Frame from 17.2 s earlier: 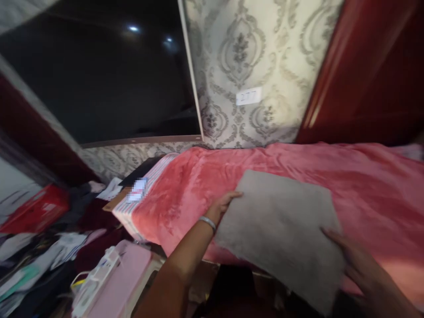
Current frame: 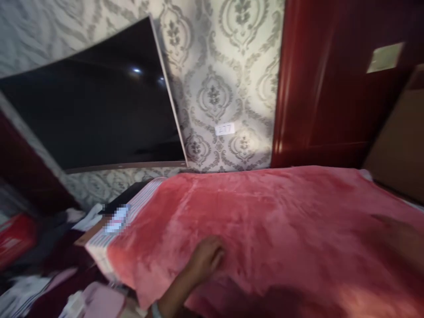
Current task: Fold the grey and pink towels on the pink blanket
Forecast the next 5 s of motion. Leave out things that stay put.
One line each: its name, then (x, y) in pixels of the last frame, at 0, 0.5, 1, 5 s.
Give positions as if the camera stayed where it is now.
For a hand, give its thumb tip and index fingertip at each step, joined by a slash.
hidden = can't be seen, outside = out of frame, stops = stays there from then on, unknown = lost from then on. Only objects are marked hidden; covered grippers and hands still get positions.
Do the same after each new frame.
pink plush blanket: (265, 230) (248, 234) (243, 240) (233, 202)
left hand: (219, 251)/(223, 255) (128, 236)/(130, 238) (131, 228)/(128, 232) (167, 175)/(167, 174)

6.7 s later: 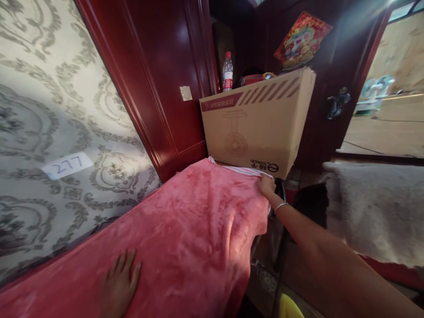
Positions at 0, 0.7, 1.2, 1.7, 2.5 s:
pink plush blanket: (166, 256) (170, 249) (169, 250) (169, 247) (168, 246)
right hand: (261, 180)/(261, 175) (264, 178)/(264, 179) (266, 174)/(267, 175) (256, 174)/(258, 177) (251, 174)/(251, 175)

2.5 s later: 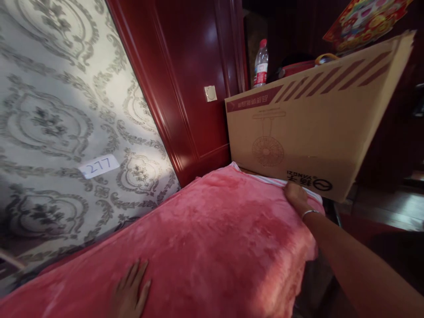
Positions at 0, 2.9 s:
pink plush blanket: (182, 258) (189, 315)
right hand: (286, 187)/(286, 189) (226, 280)/(222, 268)

